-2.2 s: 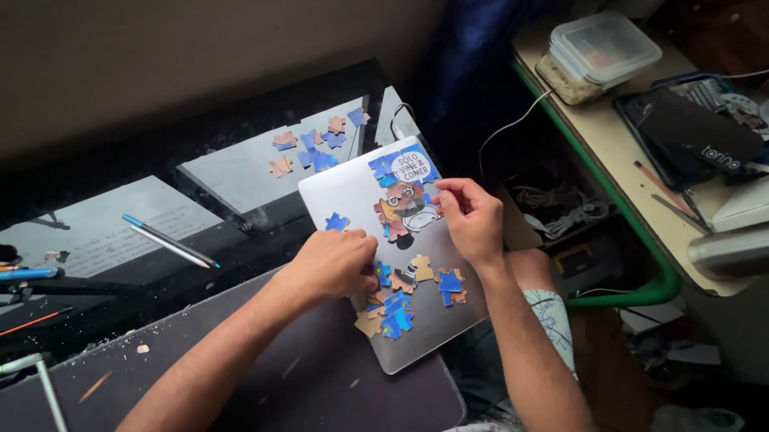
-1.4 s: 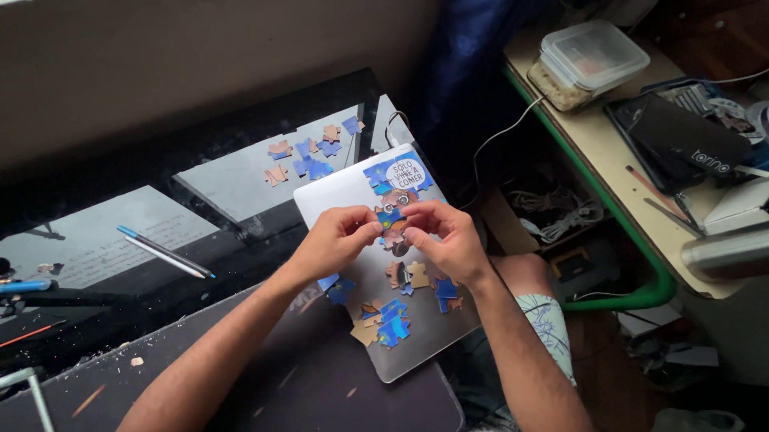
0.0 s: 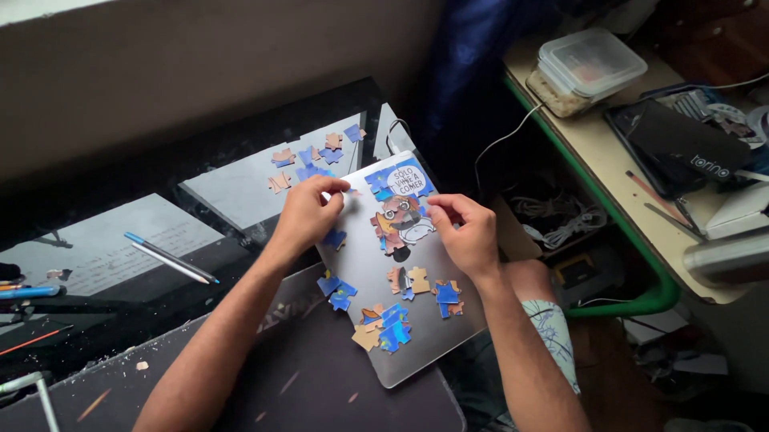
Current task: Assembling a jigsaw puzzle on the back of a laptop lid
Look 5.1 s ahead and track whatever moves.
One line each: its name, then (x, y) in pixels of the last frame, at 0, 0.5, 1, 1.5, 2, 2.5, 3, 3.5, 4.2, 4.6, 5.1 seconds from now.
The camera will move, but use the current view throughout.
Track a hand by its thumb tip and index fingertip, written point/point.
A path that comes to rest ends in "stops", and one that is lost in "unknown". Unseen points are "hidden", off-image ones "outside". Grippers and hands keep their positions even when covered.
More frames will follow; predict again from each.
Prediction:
blue and yellow puzzle piece: (350, 194) (349, 194) (379, 201) (425, 207) (428, 209) (424, 211) (421, 205) (415, 203) (422, 208) (424, 212) (415, 204)
left hand: (338, 195)/(350, 185) (346, 203)/(344, 183) (376, 216)/(374, 196) (424, 211)/(429, 203) (425, 218)/(430, 204) (429, 216)/(432, 204) (421, 215)/(425, 193) (411, 208)/(406, 197) (419, 220)/(424, 201) (423, 222)/(427, 201) (405, 215)/(414, 197)
right hand: (433, 207)/(427, 200) (435, 206)/(428, 199) (418, 216)/(414, 203) (423, 218)/(425, 205) (421, 220)/(427, 197) (422, 215)/(423, 204) (429, 209)/(429, 195) (418, 215)/(421, 199) (419, 221)/(422, 200) stops

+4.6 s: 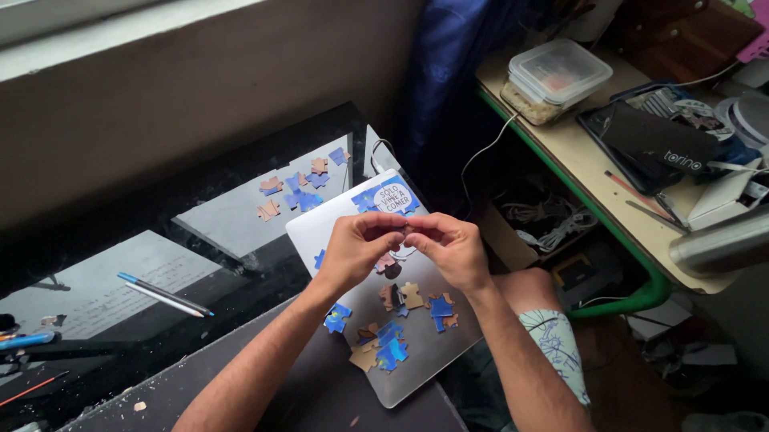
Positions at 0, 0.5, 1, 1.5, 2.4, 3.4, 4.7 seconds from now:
blue and yellow puzzle piece: (407, 228) (398, 220) (393, 225) (392, 226) (397, 230) (400, 233) (392, 230)
left hand: (407, 238)/(410, 217) (389, 232)/(397, 213) (382, 234)/(385, 223) (384, 234)/(384, 228) (390, 239)/(394, 234) (393, 241)/(399, 238) (381, 237)/(386, 227)
right hand: (402, 238)/(404, 219) (403, 241)/(403, 222) (402, 243)/(401, 225) (401, 245)/(400, 224) (402, 235)/(402, 227) (409, 233)/(400, 228) (396, 241)/(395, 234)

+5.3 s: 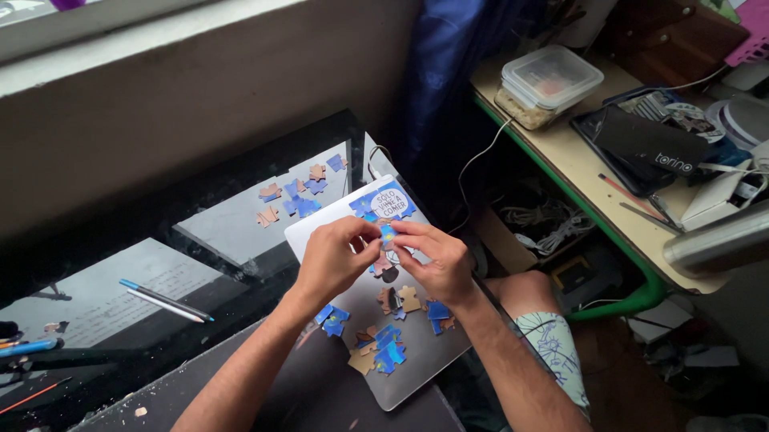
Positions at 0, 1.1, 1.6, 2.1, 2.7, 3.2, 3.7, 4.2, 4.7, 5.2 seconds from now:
blue and yellow puzzle piece: (387, 234) (353, 218) (352, 225) (355, 231) (356, 231) (356, 231) (355, 233) hidden hidden hidden
left hand: (385, 240)/(381, 237) (343, 224)/(345, 215) (344, 233)/(345, 227) (346, 235)/(350, 228) (348, 237)/(352, 229) (344, 236)/(348, 228) (349, 236)/(351, 229) (358, 240)/(361, 236) stops
right hand: (389, 244)/(389, 239) (414, 225)/(414, 225) (436, 223)/(423, 222) (439, 222)/(420, 226) (438, 224)/(419, 229) (437, 224)/(418, 229) (422, 232)/(405, 236) (378, 264)/(368, 252) (376, 268)/(369, 256) (403, 239)/(392, 232)

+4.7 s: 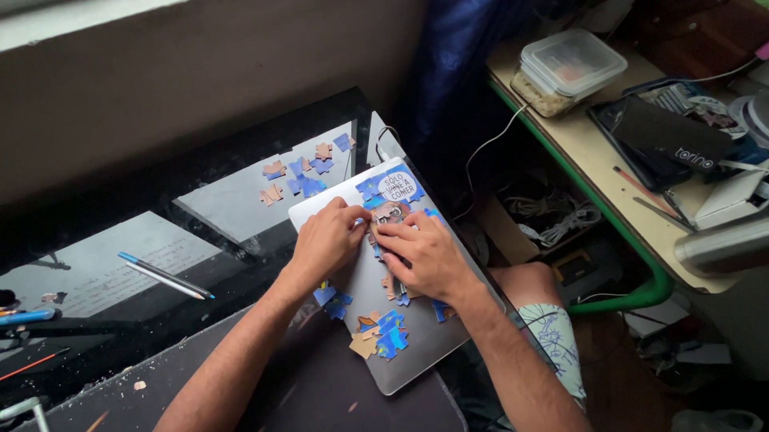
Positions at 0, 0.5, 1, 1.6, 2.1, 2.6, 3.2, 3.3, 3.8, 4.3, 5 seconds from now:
dark blue puzzle piece: hidden hidden hidden hidden (324, 240) (336, 236) (395, 227) (395, 223) (396, 229) (409, 218) (412, 216)
left hand: (365, 224)/(368, 222) (367, 225)/(370, 220) (367, 224)/(368, 218) (344, 208)/(347, 201) (321, 252)/(323, 224) (339, 234)/(335, 233) (392, 235)/(402, 217) (391, 233)/(397, 211) (390, 229)/(400, 214) (403, 231)/(415, 206) (404, 222)/(409, 202)
right hand: (382, 253)/(375, 241) (411, 224)/(400, 217) (425, 220)/(416, 215) (426, 218)/(418, 215) (425, 218)/(418, 216) (419, 219)/(413, 217) (402, 232)/(400, 217) (402, 231)/(401, 216) (394, 237)/(396, 222) (405, 227)/(411, 206) (407, 227)/(417, 201)

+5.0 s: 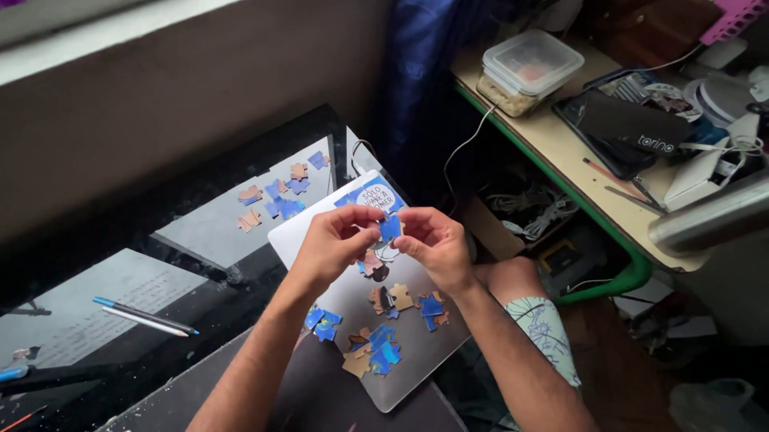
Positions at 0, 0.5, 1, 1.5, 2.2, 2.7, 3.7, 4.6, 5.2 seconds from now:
dark blue puzzle piece: (389, 228) (337, 209) (322, 229) (326, 251) (334, 256) (312, 253) stops
pinkish tan and black puzzle piece: (380, 300) (380, 300) (380, 300) (380, 300) (380, 300) (380, 300) (383, 303) (383, 267) (388, 272)
left hand: (382, 235)/(385, 214) (327, 219)/(333, 196) (308, 230)/(317, 216) (316, 257)/(318, 242) (322, 264)/(326, 247) (300, 254)/(306, 240) (377, 305)/(369, 300) (384, 271)/(382, 283) (401, 290)/(399, 308)
right hand: (387, 240)/(395, 212) (423, 208)/(414, 207) (418, 210)/(410, 211) (417, 210)/(409, 211) (417, 210)/(410, 210) (403, 222)/(397, 219) (399, 233)/(394, 231) (388, 278)/(387, 283) (393, 272)/(392, 254)

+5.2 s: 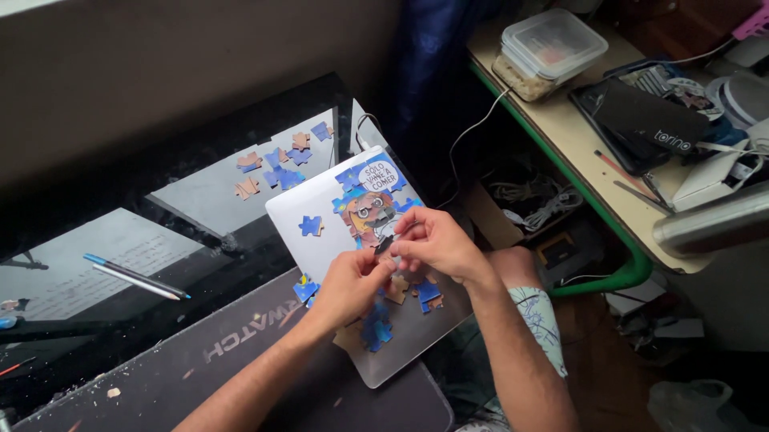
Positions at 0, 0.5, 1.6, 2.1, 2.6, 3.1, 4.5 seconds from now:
left hand: (399, 269)/(396, 287) (390, 268)/(393, 276) (387, 270)/(390, 275) (390, 269)/(387, 272) (389, 268)/(387, 273) (390, 269)/(387, 274) (388, 268)/(389, 264)
right hand: (393, 251)/(392, 233) (399, 249)/(399, 241) (409, 243)/(408, 238) (410, 248)/(408, 245) (400, 258)/(404, 236) (397, 260)/(405, 236) (400, 257)/(398, 237)

